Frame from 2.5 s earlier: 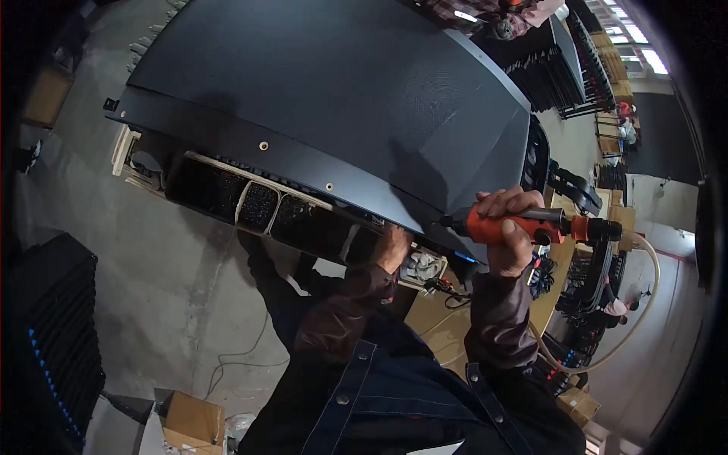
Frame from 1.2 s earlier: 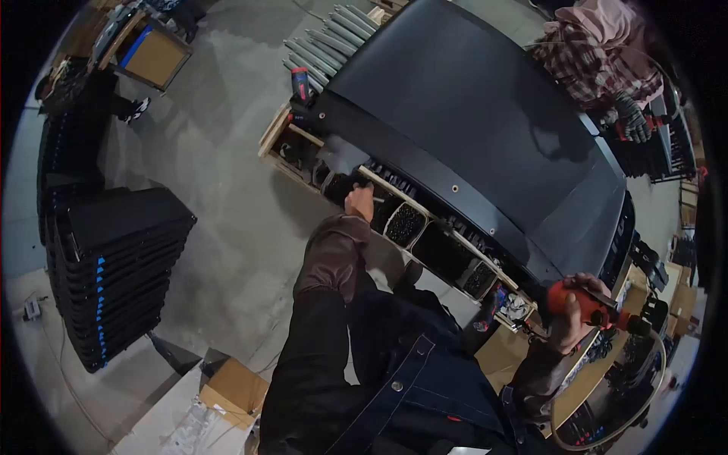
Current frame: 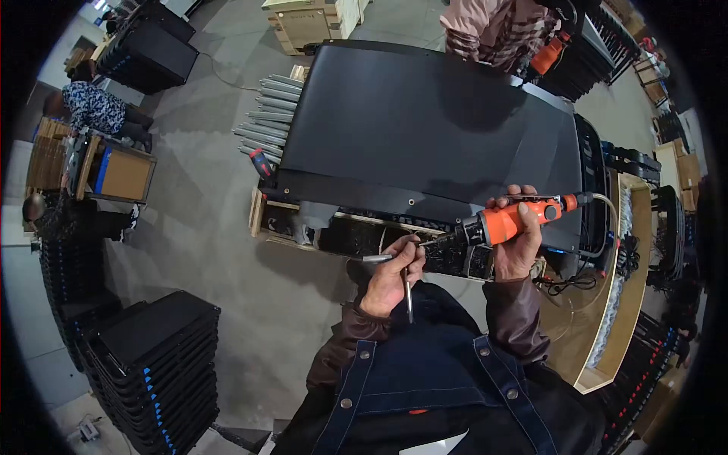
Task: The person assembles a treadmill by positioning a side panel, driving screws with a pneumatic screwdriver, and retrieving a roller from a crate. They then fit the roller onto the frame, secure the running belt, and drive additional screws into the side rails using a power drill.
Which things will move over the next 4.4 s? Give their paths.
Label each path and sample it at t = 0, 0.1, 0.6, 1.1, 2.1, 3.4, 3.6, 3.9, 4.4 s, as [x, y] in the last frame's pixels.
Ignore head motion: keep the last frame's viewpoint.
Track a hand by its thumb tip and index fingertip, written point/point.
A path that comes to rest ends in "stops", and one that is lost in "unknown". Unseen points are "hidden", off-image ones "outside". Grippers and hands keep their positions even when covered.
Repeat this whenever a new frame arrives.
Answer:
orange pneumatic screwdriver with yellowish hose: [518, 218] [522, 219] [509, 205] [448, 168] [452, 184] [452, 184] [457, 178] [428, 170] [430, 172]
L-shaped metal socket wrench: [405, 284] [416, 285] [423, 257] [411, 250] [335, 294] [406, 289] [398, 263] [393, 241] [388, 232]
small dark bolt: [420, 245] [427, 243] [422, 216] hidden hidden hidden hidden hidden hidden
left hand: [407, 244]/[416, 241] [414, 244]/[422, 240] [417, 217]/[422, 215] [416, 210]/[427, 222] [345, 267]/[353, 280] [406, 250]/[408, 255] [398, 225]/[404, 234] [405, 203]/[417, 205] [409, 209]/[410, 201]
right hand: [524, 207]/[526, 187] [527, 207]/[529, 188] [511, 189]/[517, 177] [407, 187]/[419, 158] [390, 256]/[392, 254] [435, 249]/[433, 241] [435, 203]/[449, 167] [395, 194]/[410, 157] [400, 188]/[415, 163]

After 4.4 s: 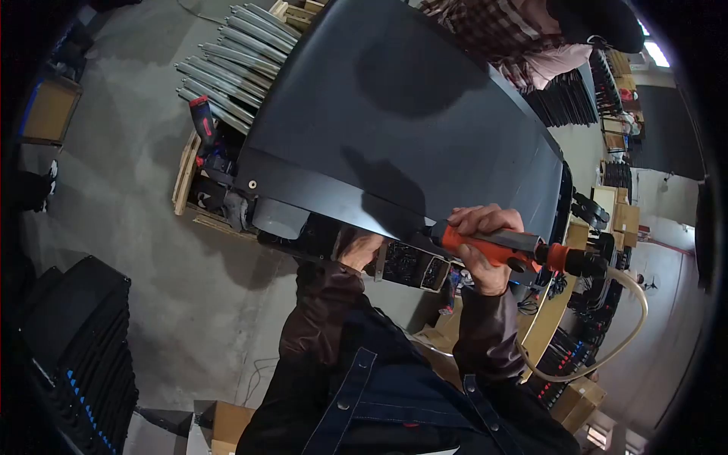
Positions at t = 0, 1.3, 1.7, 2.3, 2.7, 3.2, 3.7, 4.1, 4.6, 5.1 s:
orange pneumatic screwdriver with yellowish hose: [506, 248] [510, 234] [510, 229] [502, 224] [501, 219] [533, 291] [506, 365] [460, 305] [513, 316] hidden
L-shaped metal socket wrench: [381, 259] hidden [382, 259] [348, 247] [327, 240] [302, 231] stops
left hand: [392, 221]/[390, 208] [396, 218]/[398, 205] [388, 218]/[391, 205] [396, 228]/[399, 207] [345, 240]/[343, 230] [399, 244]/[402, 233] [400, 227]/[403, 215] [416, 223]/[414, 235] [403, 213]/[394, 212] [434, 233]/[425, 241]
right hand: [459, 250]/[485, 224] [458, 250]/[483, 223] [460, 249]/[484, 221] [459, 255]/[480, 210] [473, 231]/[498, 205] [540, 303]/[546, 282] [504, 357]/[508, 359] [464, 307]/[472, 303] [505, 344]/[500, 341] [461, 293]/[461, 291]

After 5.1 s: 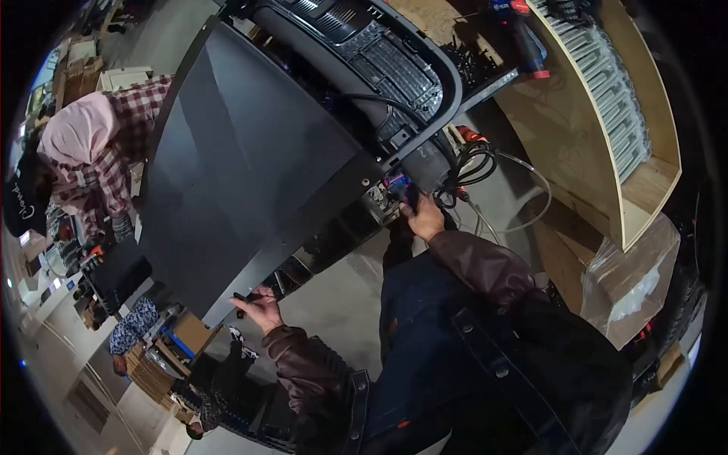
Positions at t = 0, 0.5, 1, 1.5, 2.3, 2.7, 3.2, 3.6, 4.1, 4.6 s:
orange pneumatic screwdriver with clear hose: [470, 135] [470, 135] [523, 166] [586, 215] [444, 343] [374, 311] [445, 286] [462, 278] [417, 206] [374, 182]
handful of small black screws: hidden hidden hidden hidden [306, 268] [304, 304] [335, 293] [357, 254] [389, 204] [386, 237]
left hand: [230, 297]/[249, 286] [360, 313]/[368, 316] [330, 258]/[328, 257] [328, 241]/[319, 236] [302, 269]/[309, 264] [297, 305]/[307, 300] [327, 296]/[334, 290] [349, 254]/[360, 247] [361, 179]/[375, 191] [377, 233]/[388, 223]
right hand: [404, 207]/[414, 196] [496, 172]/[496, 173] [511, 165]/[514, 161] [608, 213]/[595, 199] [431, 370]/[440, 321] [326, 350]/[326, 315] [412, 333]/[417, 292] [413, 336]/[440, 285] [316, 279]/[301, 246] [294, 265]/[269, 251]

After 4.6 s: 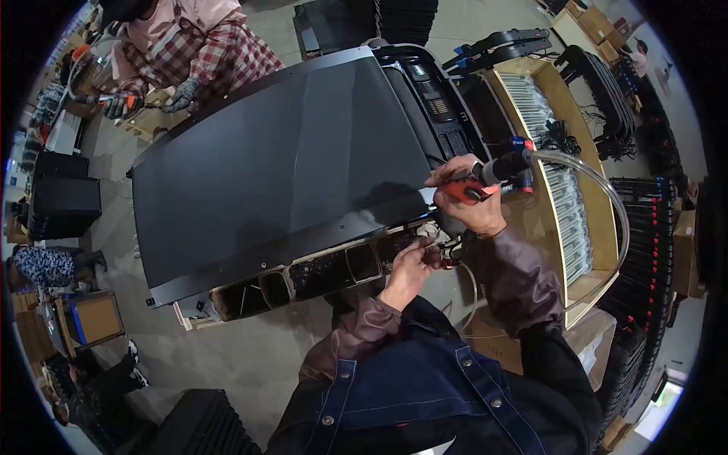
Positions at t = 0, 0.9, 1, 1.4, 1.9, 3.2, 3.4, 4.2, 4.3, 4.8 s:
orange pneumatic screwdriver with clear hose: [474, 185] [513, 189] [511, 189] [496, 178] [477, 182] [258, 275] [231, 274] [223, 272] [225, 271] [222, 283]
handful of small black screws: [429, 250] [410, 274] [411, 274] [419, 266] [416, 251] [270, 273] [270, 274] [267, 311] [267, 310] [239, 309]
left hand: [423, 246]/[434, 240] [409, 272]/[413, 270] [409, 272]/[413, 270] [418, 267]/[423, 262] [411, 253]/[416, 247] [258, 265]/[272, 263] [257, 265]/[274, 267] [261, 310]/[271, 306] [263, 309]/[272, 307] [235, 317]/[239, 308]
right hand: [435, 200]/[439, 177] [506, 178]/[514, 161] [502, 180]/[511, 161] [466, 185]/[474, 163] [445, 190]/[451, 165] [244, 276]/[253, 244] [218, 277]/[223, 248] [215, 279]/[207, 264] [217, 277]/[207, 262] [213, 282]/[209, 250]

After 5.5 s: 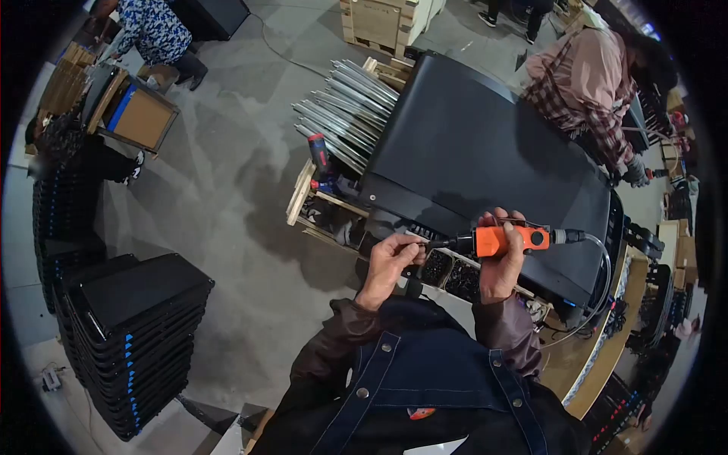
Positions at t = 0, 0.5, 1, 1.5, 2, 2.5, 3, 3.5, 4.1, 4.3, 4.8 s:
orange pneumatic screwdriver with clear hose: [506, 239] [420, 183] [398, 169] [395, 166] [570, 379] [556, 350] [548, 317] [548, 318] [548, 318] hidden hidden
handful of small black screws: [421, 241] [377, 200] hidden hidden hidden hidden hidden hidden hidden hidden hidden
left hand: [413, 243]/[417, 239] [371, 197]/[385, 204] [430, 220]/[425, 241] [426, 220]/[424, 235] [417, 221]/[414, 225] [390, 213]/[399, 221] [503, 326]/[493, 329] [497, 322]/[491, 327] [593, 360]/[589, 364] [602, 366]/[601, 365] [595, 352]/[596, 349]
right hand: [511, 225]/[515, 210] [385, 179]/[404, 155] [359, 171]/[373, 148] [361, 178]/[366, 144] [564, 365]/[572, 368] [553, 353]/[559, 347] [551, 323]/[555, 317] [574, 353]/[568, 356] [586, 389]/[585, 389] [569, 389]/[566, 390] [590, 322]/[584, 326]

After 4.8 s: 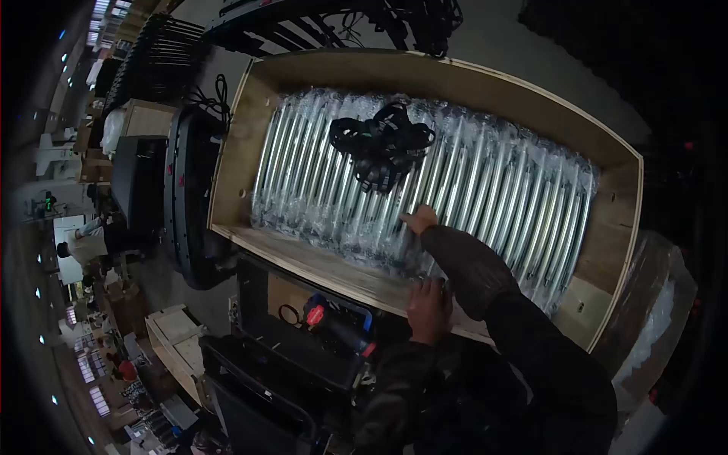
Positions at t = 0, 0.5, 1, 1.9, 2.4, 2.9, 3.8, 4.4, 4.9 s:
steel roller with black pulley: [416, 205] [510, 276] [534, 404] outside outside outside outside [219, 416] [198, 401]
clear plastic wrap: hidden [542, 336] [606, 413] hidden hidden hidden hidden hidden hidden
black rubber drive belt loop: [289, 314] [289, 314] [289, 314] [289, 314] [288, 315] [299, 421] [342, 453] hidden hidden
left hand: [447, 286]/[440, 287] [478, 286]/[480, 269] [516, 414]/[530, 403] outside outside outside/[314, 442] outside [210, 433]/[207, 431] [212, 407]/[205, 411]
right hand: [401, 214]/[414, 218] [520, 292]/[515, 273] [636, 407]/[636, 385] [320, 405]/[320, 396] [290, 323]/[286, 320] [276, 434]/[281, 429] outside [190, 392]/[194, 371] [170, 378]/[182, 369]

